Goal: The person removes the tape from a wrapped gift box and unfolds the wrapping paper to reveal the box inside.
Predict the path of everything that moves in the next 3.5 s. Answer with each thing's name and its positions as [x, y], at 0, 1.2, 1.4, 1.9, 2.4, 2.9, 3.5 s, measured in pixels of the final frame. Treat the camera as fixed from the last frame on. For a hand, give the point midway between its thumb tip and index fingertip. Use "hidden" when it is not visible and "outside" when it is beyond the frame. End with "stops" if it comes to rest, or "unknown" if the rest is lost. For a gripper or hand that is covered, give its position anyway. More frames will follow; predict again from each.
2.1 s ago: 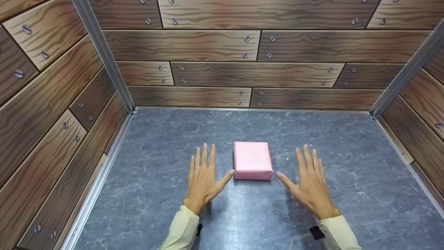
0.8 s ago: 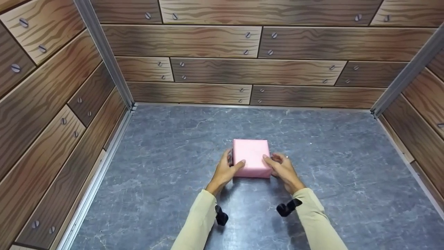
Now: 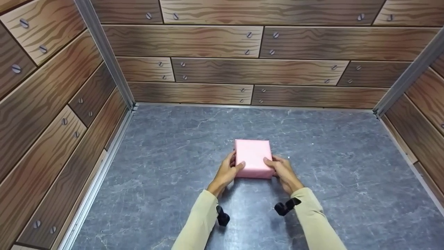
left hand: [247, 158] [242, 152] [240, 151] [240, 148] [242, 148] [244, 150] [247, 162]
right hand: [269, 159] [279, 153] [280, 149] [282, 148] [283, 147] [277, 152] [274, 161]

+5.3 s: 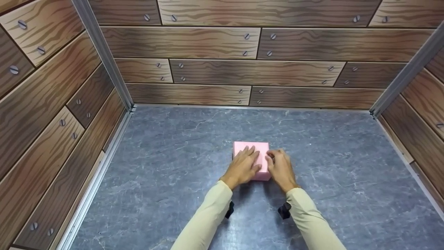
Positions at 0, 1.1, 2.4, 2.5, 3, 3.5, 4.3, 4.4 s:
right hand: [272, 157] [273, 156] [278, 157] [278, 157] [280, 157] stops

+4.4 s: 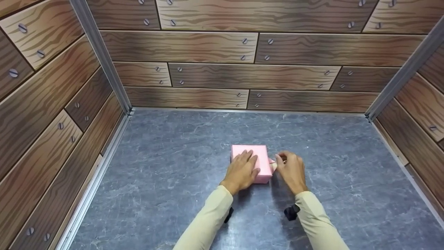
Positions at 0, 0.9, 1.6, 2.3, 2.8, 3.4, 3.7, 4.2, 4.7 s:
right hand: [281, 159] [271, 169] [267, 167] [268, 167] [268, 165] [265, 166] [264, 165] [266, 164] [269, 163]

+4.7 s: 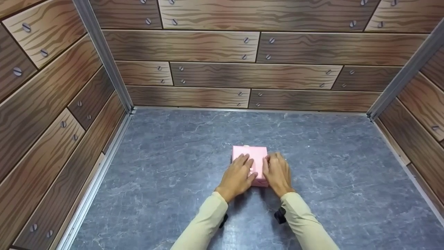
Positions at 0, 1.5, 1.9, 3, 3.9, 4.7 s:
right hand: [270, 162] [279, 163] [279, 163] [283, 165] [285, 163] [276, 170]

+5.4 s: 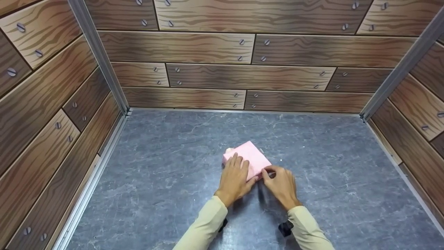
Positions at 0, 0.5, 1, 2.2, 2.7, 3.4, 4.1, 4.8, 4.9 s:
right hand: [268, 172] [265, 168] [265, 165] [262, 163] [265, 162] [272, 162] [279, 163] [285, 162] [285, 161]

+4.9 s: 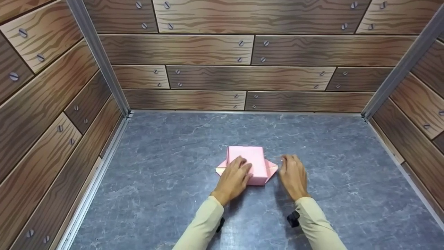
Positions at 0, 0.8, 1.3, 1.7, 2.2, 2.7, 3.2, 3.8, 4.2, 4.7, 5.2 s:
left hand: [257, 171] [237, 175] [238, 177] [238, 176] [238, 178] [236, 180] [236, 179] [234, 182] [233, 183] [235, 183] [234, 179]
right hand: [286, 161] [270, 175] [270, 173] [270, 172] [271, 176] [275, 178] [274, 173] [276, 179] [277, 181] [276, 184] [276, 185]

